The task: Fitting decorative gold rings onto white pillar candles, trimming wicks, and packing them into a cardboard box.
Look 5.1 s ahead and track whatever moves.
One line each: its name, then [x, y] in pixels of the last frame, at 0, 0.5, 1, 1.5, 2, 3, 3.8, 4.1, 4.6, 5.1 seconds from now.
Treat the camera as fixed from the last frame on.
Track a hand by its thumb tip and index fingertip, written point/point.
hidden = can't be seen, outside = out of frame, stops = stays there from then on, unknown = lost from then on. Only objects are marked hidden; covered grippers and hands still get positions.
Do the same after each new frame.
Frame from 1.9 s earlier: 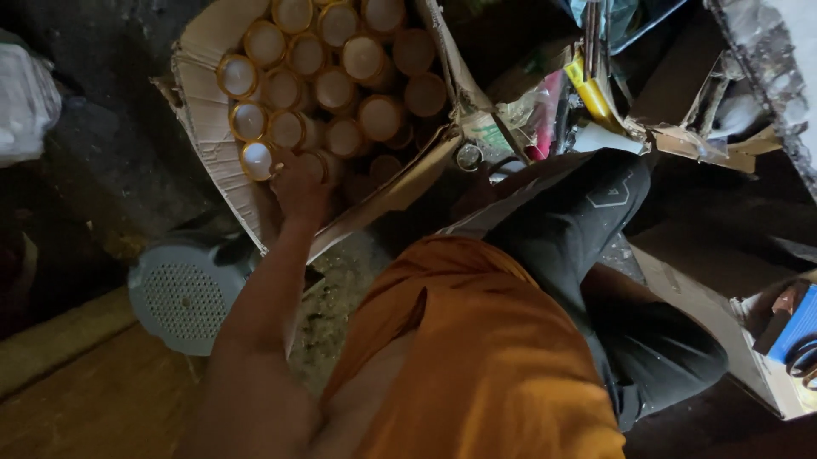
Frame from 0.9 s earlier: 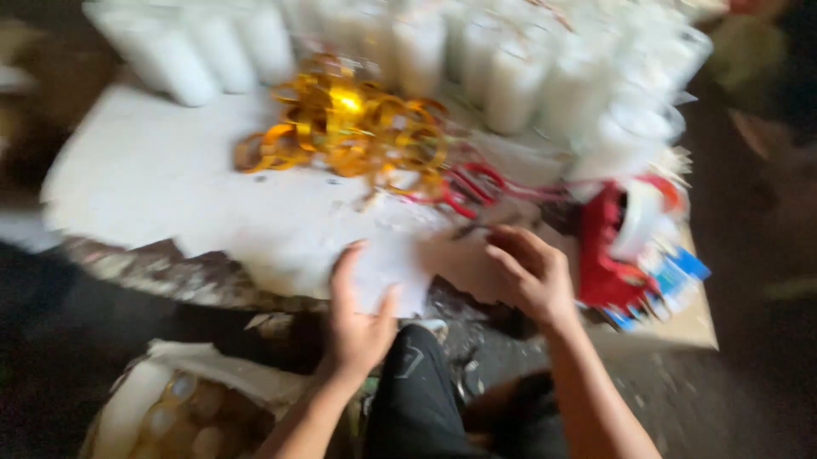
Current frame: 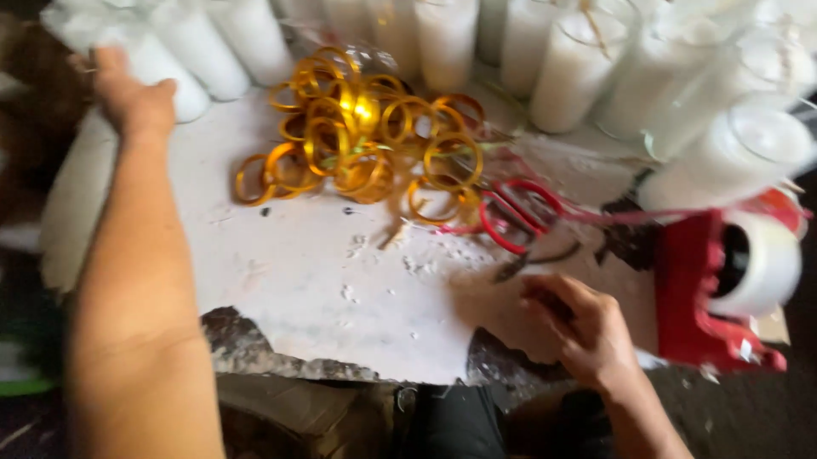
white candle in glass jar: [156, 71] [160, 66] [160, 136] [423, 329] [446, 298] [454, 285] [450, 286] [450, 299] [475, 409] [469, 402]
gold ring: [453, 161] [453, 161] [453, 161] [453, 161] [453, 161] [449, 153] [564, 228] [584, 253] [591, 263] [576, 263]
gold ring: hidden hidden hidden hidden hidden [447, 161] [554, 233] [578, 257] [597, 260] [580, 264]
left hand: [178, 85]/[130, 64] [175, 80]/[101, 36] [156, 126]/[108, 132] [427, 313]/[378, 299] [460, 333]/[397, 245] [471, 340]/[422, 246] [481, 334]/[430, 243] [476, 338]/[427, 255] [491, 450]/[472, 367] [455, 424]/[467, 382]
right hand: [526, 307]/[522, 286] [522, 299]/[517, 280] [518, 300]/[517, 280] [528, 295]/[526, 275] [523, 297]/[523, 275] [471, 186]/[466, 174] [596, 247]/[576, 231] [596, 282]/[587, 259] [580, 292]/[580, 282] [575, 283]/[577, 273]

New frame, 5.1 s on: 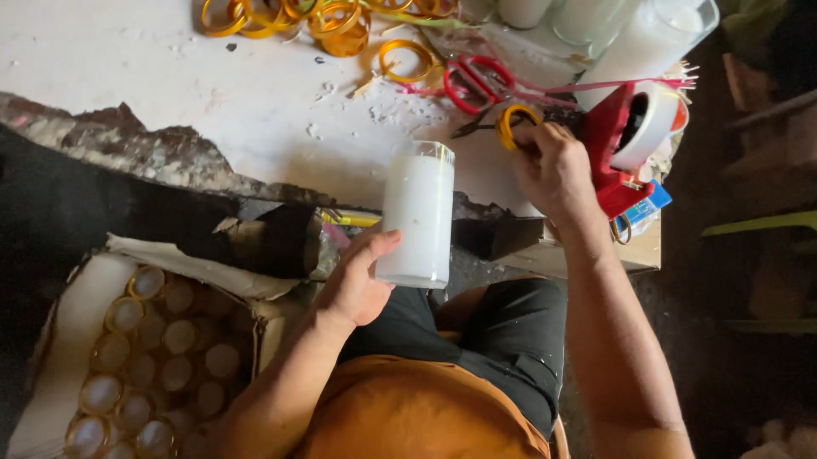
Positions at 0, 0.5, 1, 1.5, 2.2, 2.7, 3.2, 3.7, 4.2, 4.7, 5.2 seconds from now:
white candle in glass jar: [416, 215] [410, 212] [408, 208] [404, 216] [394, 210] [399, 207] [400, 194] [408, 192] [397, 186] [416, 183] [420, 192]
gold ring: [517, 128] [540, 120] [474, 143] [463, 144] [409, 188] [484, 100] [465, 101] [410, 171] [509, 115] [454, 140] [498, 130]
gold ring: [521, 128] [519, 120] [503, 135] stops
left hand: [401, 236]/[415, 214] [386, 229]/[400, 214] [372, 210]/[395, 210] [369, 205]/[386, 218] [410, 248]/[380, 211] [404, 249]/[373, 209] [414, 243]/[370, 183] [415, 241]/[379, 180] [417, 237]/[341, 181] [421, 235]/[358, 184] [416, 240]/[366, 191]
right hand: [514, 149]/[516, 138] [521, 154]/[529, 146] [472, 188]/[473, 185] [478, 199]/[472, 214] [423, 216]/[426, 211] [474, 129]/[474, 139] [469, 153]/[456, 162] [432, 185]/[424, 195] [483, 151]/[477, 145] [457, 187]/[444, 188] [493, 167]/[496, 170]

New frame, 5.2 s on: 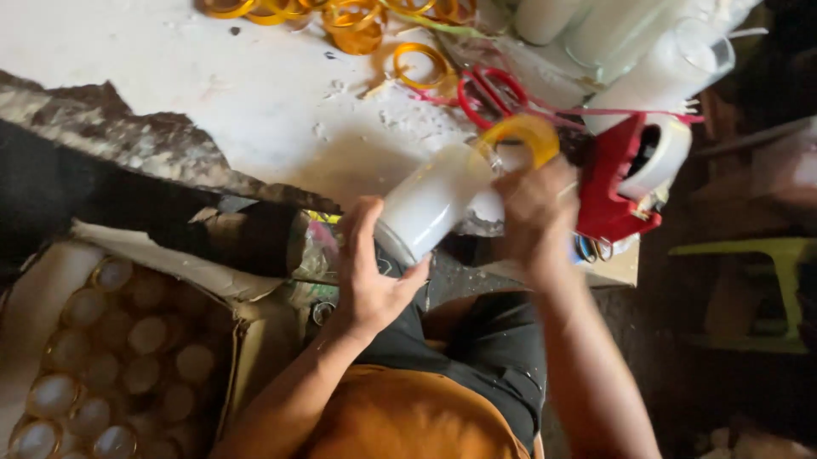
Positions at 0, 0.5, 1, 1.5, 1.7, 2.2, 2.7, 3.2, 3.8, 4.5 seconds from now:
white candle in glass jar: [431, 204] [470, 170] [503, 153] [512, 169] [506, 170] [510, 167] [509, 174] [450, 199] [413, 220] [419, 217]
gold ring: [517, 148] [520, 145] [640, 105] [609, 86] [524, 136] [566, 165] [662, 108] [581, 139] [439, 200] [536, 129]
left hand: [421, 252]/[377, 200] [491, 204]/[445, 114] [518, 187]/[480, 85] [522, 209]/[483, 97] [515, 206]/[476, 95] [527, 208]/[480, 101] [525, 210]/[479, 110] [447, 245]/[406, 182] [400, 256]/[372, 226] [386, 265]/[386, 242]
right hand: [504, 183]/[506, 186] [522, 171]/[511, 177] [595, 151]/[586, 149] [557, 164]/[555, 160] [558, 164]/[548, 161] [543, 216]/[517, 205] [649, 159]/[674, 158] [550, 177]/[552, 165] [452, 222]/[443, 218] [498, 166]/[496, 157]

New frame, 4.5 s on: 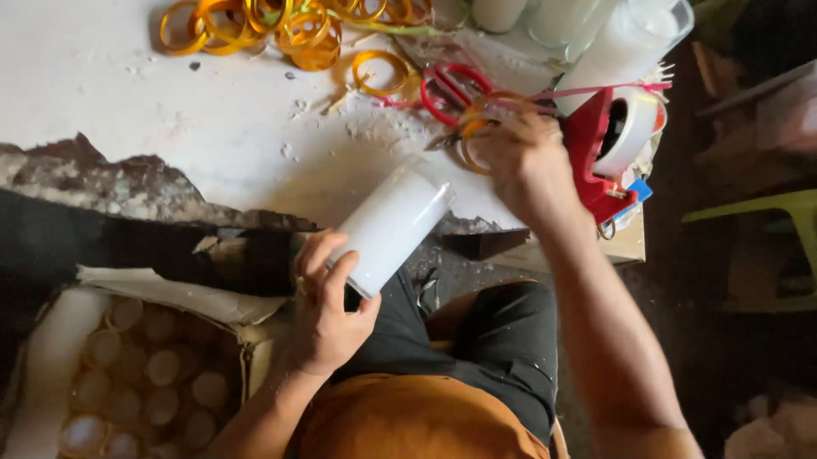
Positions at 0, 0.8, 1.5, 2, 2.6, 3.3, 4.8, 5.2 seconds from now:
white candle in glass jar: [389, 227] [375, 242] [347, 250] [350, 270] [457, 161] [453, 167] [473, 151] [473, 151]
gold ring: [498, 122] [390, 231] [376, 228] [453, 149] [498, 120] [467, 143] [485, 125] [485, 125]
strip of clear tape: hidden hidden hidden hidden hidden hidden [624, 271] [619, 310]
left hand: [366, 277]/[356, 256] [349, 291]/[377, 262] [299, 264]/[363, 243] [326, 278]/[373, 236] [484, 219]/[434, 104] [481, 203]/[454, 108] [591, 188]/[630, 227] [611, 192]/[634, 229]
right hand: [466, 164]/[462, 156] [421, 245]/[412, 253] [410, 224]/[399, 219] [434, 181]/[428, 165] [509, 166]/[506, 154] [479, 181]/[481, 168] [636, 350]/[692, 351] [617, 399]/[671, 411]

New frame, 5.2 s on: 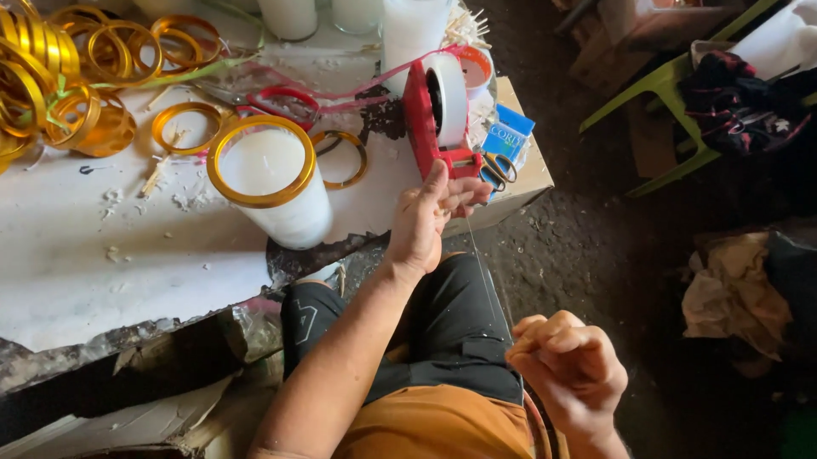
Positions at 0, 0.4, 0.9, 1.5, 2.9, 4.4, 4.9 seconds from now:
white candle in glass jar: [273, 185] [273, 185] [273, 185] [273, 185] [260, 197] [276, 184] [285, 185]
gold ring: [262, 161] [262, 161] [262, 161] [262, 161] [254, 184] [268, 160] [282, 169]
strip of clear tape: [486, 273] [480, 256] [337, 230] [318, 210] [309, 202] hidden hidden
left hand: [439, 165]/[481, 186] [463, 180]/[480, 188] [235, 248]/[229, 244] [195, 154]/[176, 151] [298, 224]/[236, 123] [268, 222]/[194, 128] [328, 236]/[240, 155]
right hand: [513, 358]/[550, 353] [492, 323]/[514, 311] [436, 225]/[443, 226] [391, 220]/[390, 223] [326, 220]/[326, 208] [314, 139]/[295, 119] [313, 144]/[302, 134]

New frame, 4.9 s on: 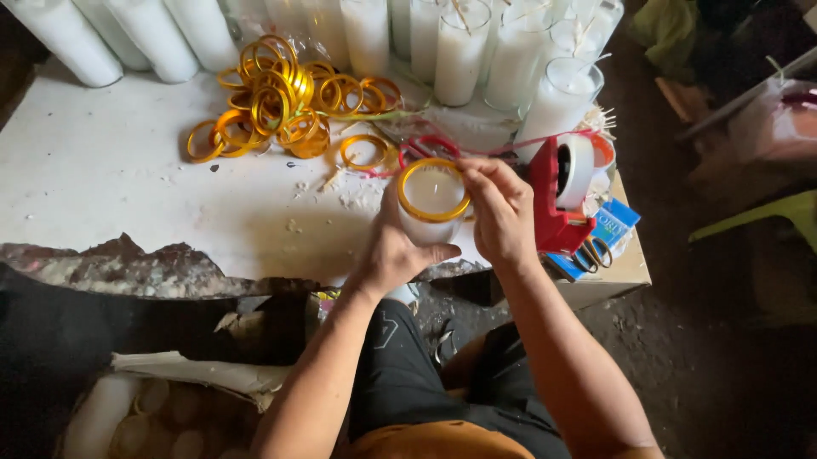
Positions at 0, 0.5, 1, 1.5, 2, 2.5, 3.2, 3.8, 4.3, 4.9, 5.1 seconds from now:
white candle in glass jar: [431, 201] [482, 271] [472, 256] [395, 67] [421, 196] [427, 190] [421, 188] stops
gold ring: [434, 189] [499, 276] [486, 258] [402, 45] [422, 174] [429, 168] [423, 169] stops
strip of clear tape: hidden hidden hidden hidden hidden hidden hidden [581, 232] [595, 309] [577, 311] [582, 292]
left hand: [457, 246]/[415, 170] [489, 285]/[477, 226] [481, 274]/[462, 214] [443, 111]/[373, 80] [452, 235]/[428, 154] [458, 213]/[415, 139] [453, 220]/[413, 139] [599, 287]/[584, 300] [552, 223]/[595, 247] [581, 237]/[593, 252] [567, 243]/[577, 255]
right hand: [469, 174]/[462, 165] [501, 283]/[508, 230] [545, 243]/[561, 202] [491, 293]/[488, 279] [463, 287]/[462, 272] [471, 156]/[461, 148] [456, 190]/[463, 162] [586, 211]/[600, 189] [618, 402]/[672, 378] [576, 371]/[595, 351] [591, 361]/[606, 328]

